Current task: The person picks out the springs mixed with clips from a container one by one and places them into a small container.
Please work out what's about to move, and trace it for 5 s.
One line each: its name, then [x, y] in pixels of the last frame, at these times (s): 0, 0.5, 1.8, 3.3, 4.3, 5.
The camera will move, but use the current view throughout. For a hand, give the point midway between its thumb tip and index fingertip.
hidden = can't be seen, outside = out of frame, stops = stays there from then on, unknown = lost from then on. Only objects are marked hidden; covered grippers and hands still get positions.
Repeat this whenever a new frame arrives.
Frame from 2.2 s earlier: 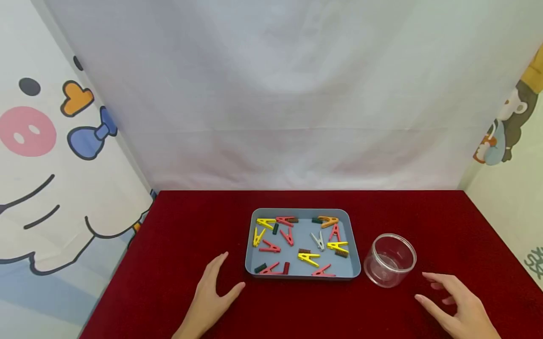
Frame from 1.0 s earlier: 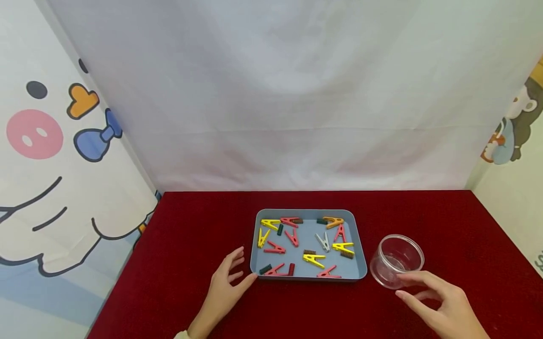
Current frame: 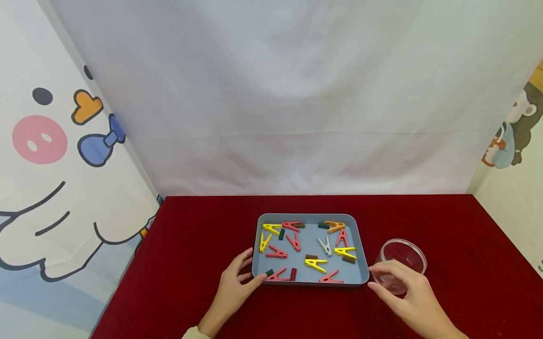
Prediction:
brown coil spring: [349, 260] [349, 260] [348, 258] [343, 261] [338, 263] [336, 263]
right hand: [359, 272] [350, 266] [336, 255] [336, 255] [330, 257] [327, 259]

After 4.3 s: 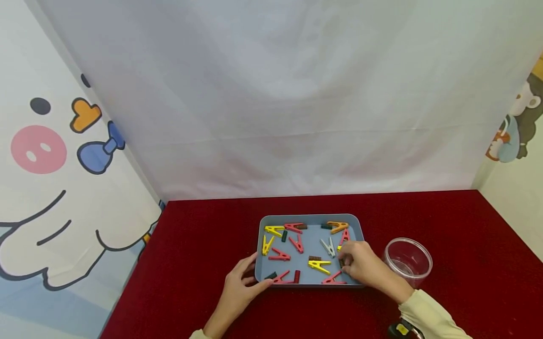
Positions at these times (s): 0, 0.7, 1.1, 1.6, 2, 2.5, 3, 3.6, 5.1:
brown coil spring: [342, 264] [340, 264] [339, 264] [341, 263] [345, 263] [353, 263] [360, 260] [373, 259] [399, 254]
right hand: [334, 258] [331, 260] [330, 260] [332, 259] [336, 259] [345, 260] [353, 258] [363, 257] [388, 250]

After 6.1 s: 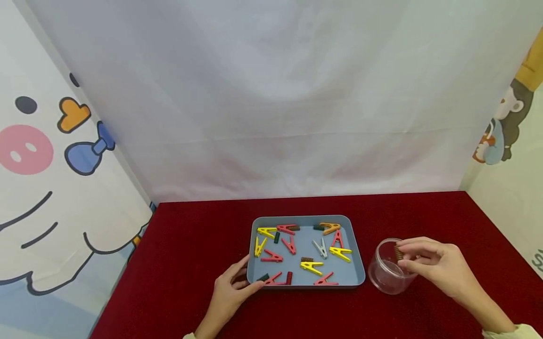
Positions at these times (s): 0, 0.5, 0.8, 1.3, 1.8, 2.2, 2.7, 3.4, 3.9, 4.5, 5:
brown coil spring: [400, 254] [388, 288] [388, 288] [388, 288] [388, 288] [388, 288] [388, 288] hidden hidden hidden hidden
right hand: [388, 250] [390, 250] [387, 247] [378, 246] [368, 248] [361, 249] [352, 248] [334, 247] [325, 249] [318, 250] [313, 251]

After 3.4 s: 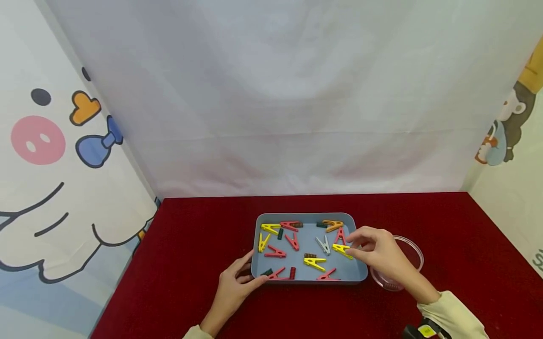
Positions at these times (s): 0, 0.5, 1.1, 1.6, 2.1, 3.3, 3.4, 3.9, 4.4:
right hand: [338, 244] [328, 245] [322, 247] [316, 247] [311, 249] stops

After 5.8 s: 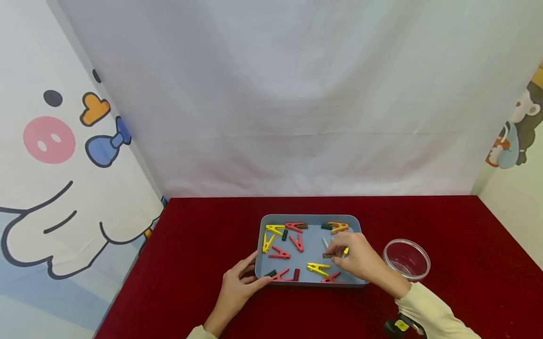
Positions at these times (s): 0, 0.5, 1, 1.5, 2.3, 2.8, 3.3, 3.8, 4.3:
brown coil spring: [328, 255] [332, 254] [340, 254] [347, 256] [364, 256] [381, 257] [392, 258] [403, 253] [405, 251]
right hand: [322, 252] [326, 251] [333, 252] [341, 255] [356, 253] [373, 254] [383, 254] [392, 252] [396, 249]

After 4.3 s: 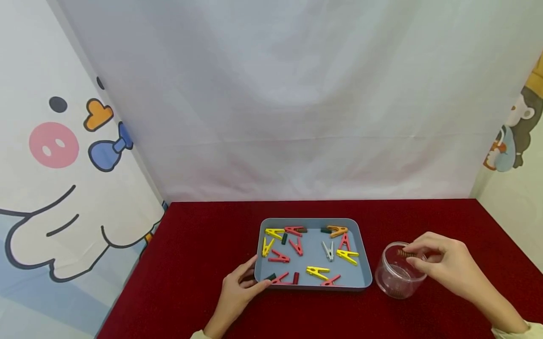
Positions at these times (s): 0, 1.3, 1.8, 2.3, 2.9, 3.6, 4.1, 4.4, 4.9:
right hand: [395, 252] [385, 251] [374, 251] [364, 249] [353, 251] [338, 253] [327, 255] [324, 255] [318, 256]

